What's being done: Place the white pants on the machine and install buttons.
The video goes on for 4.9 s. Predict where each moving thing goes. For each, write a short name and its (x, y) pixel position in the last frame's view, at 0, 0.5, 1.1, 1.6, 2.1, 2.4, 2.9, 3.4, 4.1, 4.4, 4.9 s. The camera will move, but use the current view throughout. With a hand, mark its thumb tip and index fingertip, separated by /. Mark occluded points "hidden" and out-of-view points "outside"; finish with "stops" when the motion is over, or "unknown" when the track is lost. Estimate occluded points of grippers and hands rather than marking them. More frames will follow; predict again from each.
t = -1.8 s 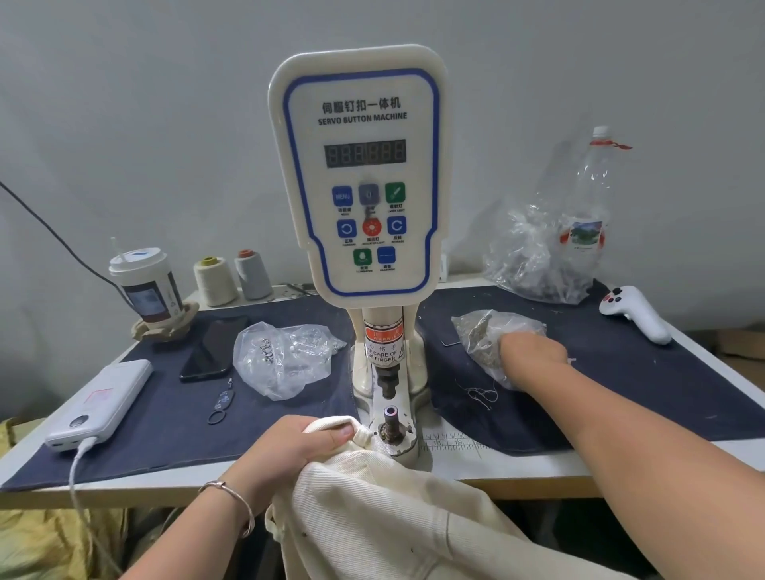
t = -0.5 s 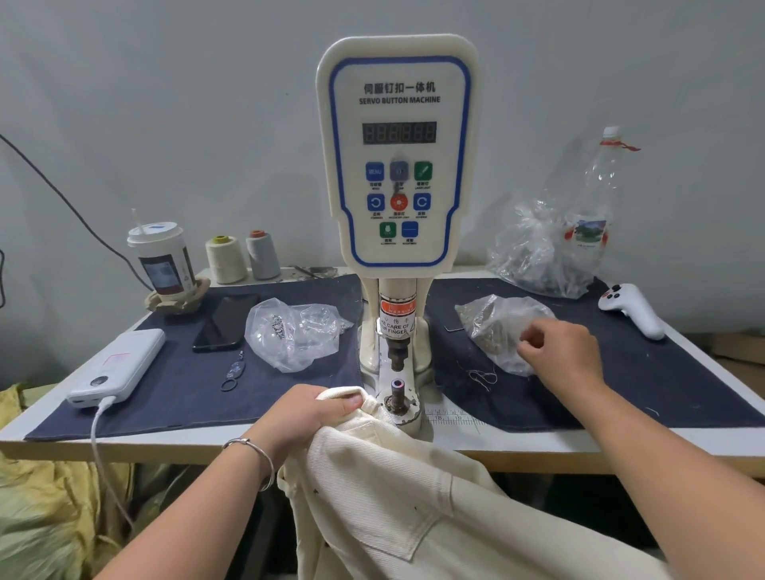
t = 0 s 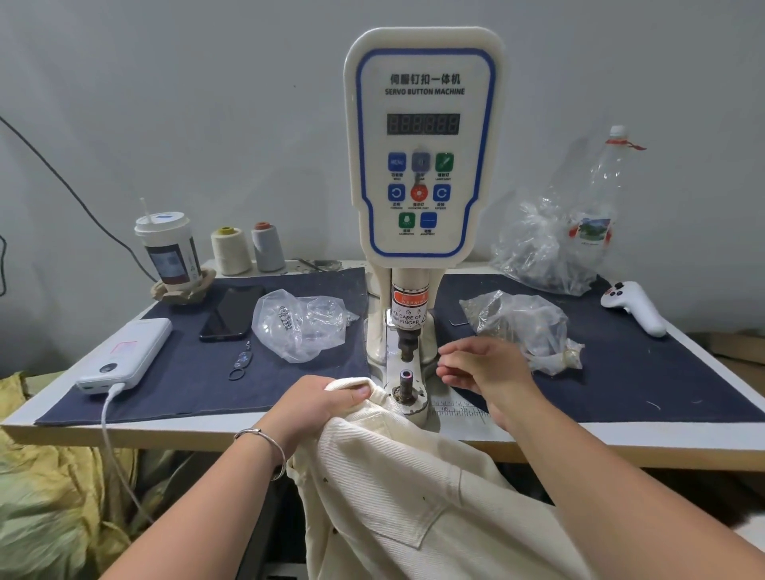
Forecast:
white pants with rivets: (412, 496) (416, 502) (412, 500) (416, 501) (415, 503) (413, 504) (416, 501) (359, 488) (343, 480) (342, 480) (337, 477)
small metal button cap: (439, 354) (412, 359) (408, 359) (408, 359) (408, 360) (408, 360) hidden hidden hidden hidden hidden
left hand: (371, 387)/(368, 402) (371, 387)/(362, 406) (370, 388)/(362, 407) (370, 386)/(358, 409) (370, 388)/(361, 407) (370, 386)/(361, 406) (373, 390)/(363, 407) (347, 403)/(344, 395) (338, 404)/(340, 402) stops
right hand: (444, 360)/(440, 355) (415, 362)/(414, 356) (420, 370)/(415, 359) (424, 368)/(417, 355) (424, 362)/(419, 350) (425, 368)/(422, 352) (440, 360)/(431, 352) (300, 323)/(288, 317) (294, 331)/(291, 316) (295, 326)/(281, 318) (296, 322)/(290, 314)

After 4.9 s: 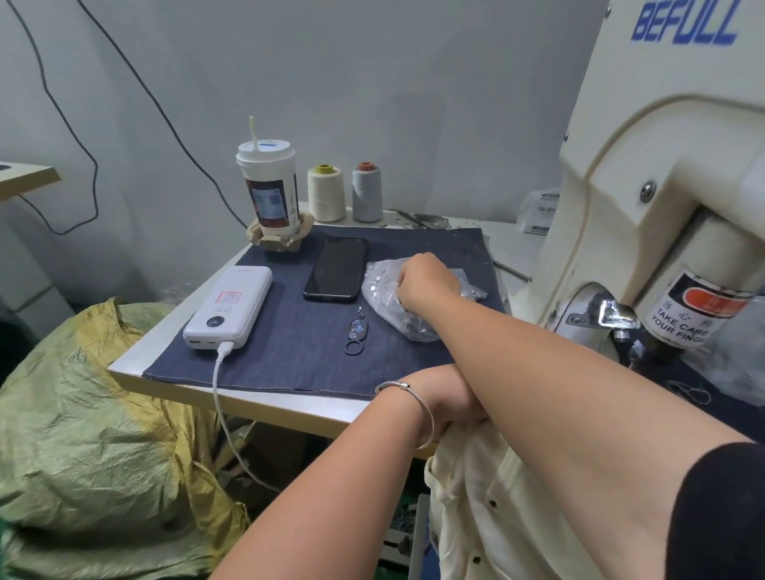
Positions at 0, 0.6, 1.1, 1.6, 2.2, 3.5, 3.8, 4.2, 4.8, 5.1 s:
white pants with rivets: (496, 508) (492, 506) (495, 508) (499, 513) (575, 563) (618, 579) outside outside outside outside
left hand: (488, 412)/(500, 415) (477, 412)/(490, 413) (478, 409)/(490, 409) (492, 399)/(503, 414) (534, 422)/(534, 429) (539, 425)/(518, 438) (540, 426)/(519, 437) (541, 422)/(528, 437) (541, 421)/(523, 432) (539, 419)/(521, 431)
right hand: (413, 290)/(403, 278) (413, 291)/(401, 275) (413, 291)/(398, 281) (415, 276)/(416, 259) (518, 368)/(526, 374) (709, 411)/(709, 399) (706, 412)/(710, 411) (732, 404)/(730, 406) (623, 389)/(640, 392) (616, 392)/(648, 399)

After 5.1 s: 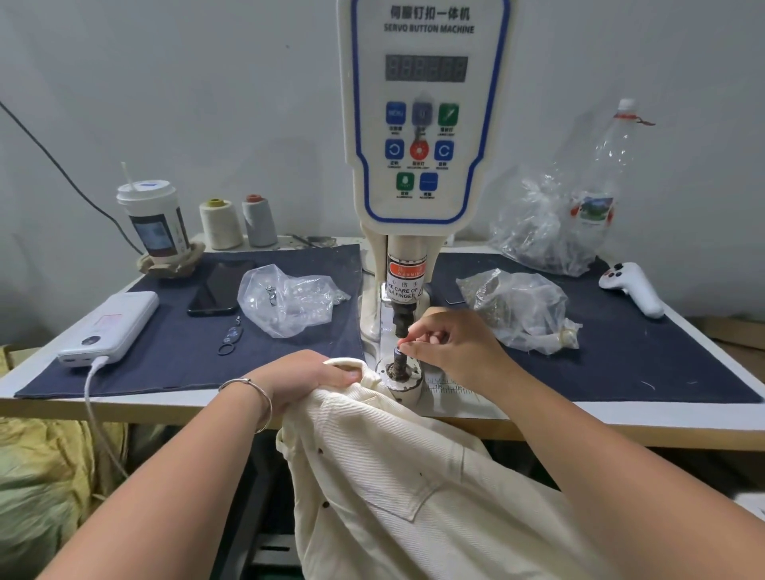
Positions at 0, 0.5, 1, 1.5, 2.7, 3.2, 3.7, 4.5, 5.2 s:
white pants with rivets: (409, 488) (413, 494) (424, 525) (432, 485) (415, 452) (419, 453) stops
left hand: (361, 379)/(351, 392) (360, 381)/(349, 393) (390, 372)/(411, 377) (365, 416)/(389, 408) (370, 343)/(347, 367) (360, 351)/(342, 369) stops
right hand: (398, 347)/(404, 345) (420, 342)/(415, 345) (422, 453)/(393, 431) (445, 378)/(444, 378) (442, 321)/(458, 352) (446, 326)/(462, 356) stops

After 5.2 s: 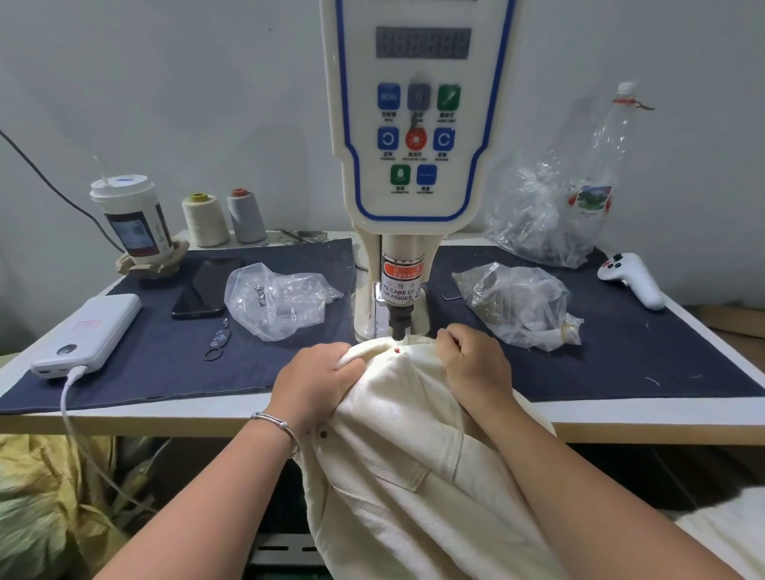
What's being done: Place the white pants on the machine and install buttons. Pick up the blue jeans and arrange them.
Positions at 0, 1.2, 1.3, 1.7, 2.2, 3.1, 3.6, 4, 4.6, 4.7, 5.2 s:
white pants with rivets: (421, 460) outside outside hidden hidden outside hidden hidden hidden hidden hidden
left hand: (356, 359)/(340, 376) (387, 399)/(389, 427) (420, 308)/(436, 349) outside outside outside outside outside outside outside outside
right hand: (445, 329)/(458, 358) (513, 376)/(491, 352) (522, 333)/(491, 312) (633, 543)/(634, 441) unknown

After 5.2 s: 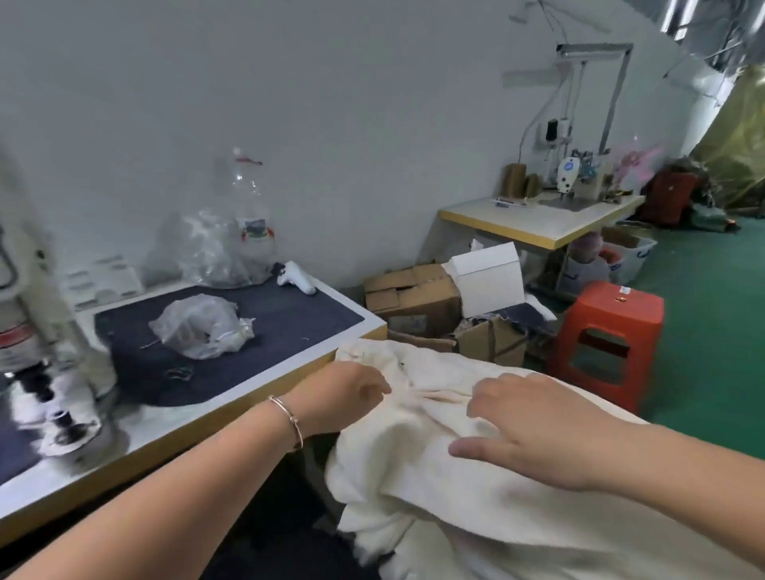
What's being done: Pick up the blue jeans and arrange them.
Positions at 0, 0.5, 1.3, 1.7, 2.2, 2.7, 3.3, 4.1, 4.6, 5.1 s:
white pants: hidden hidden hidden hidden hidden hidden hidden outside (78, 349) hidden
left hand: (377, 391)/(391, 387) outside unknown
right hand: (445, 450)/(464, 420) outside outside unknown

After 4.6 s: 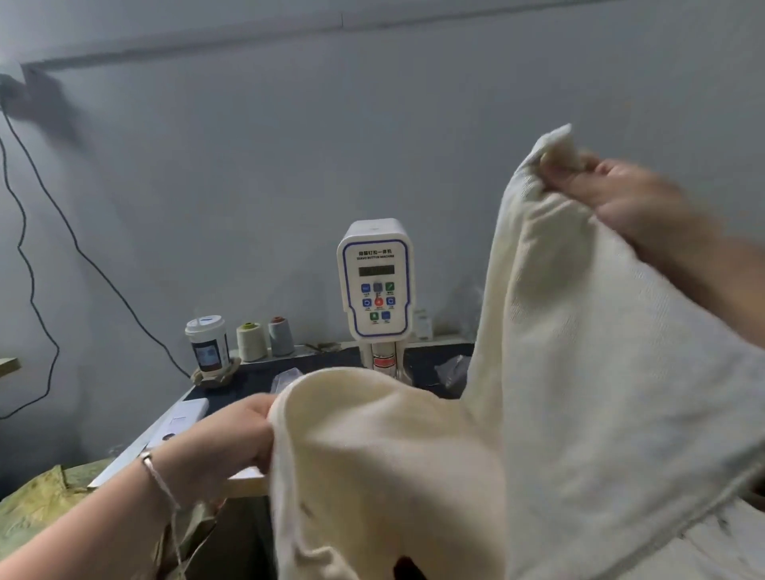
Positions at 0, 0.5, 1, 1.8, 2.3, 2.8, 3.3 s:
white pants: (514, 419) (447, 369) (465, 443) (680, 434) outside (725, 392) outside
left hand: (284, 458)/(322, 449) (294, 367)/(297, 381) (425, 292)/(443, 277) (588, 370)/(577, 359) (711, 470)/(723, 460) (593, 399)/(573, 384) (390, 484)/(398, 488)
right hand: (538, 153)/(529, 169) (434, 129)/(521, 184) (428, 314)/(453, 327) outside outside outside/(754, 218) (416, 529)/(425, 457)

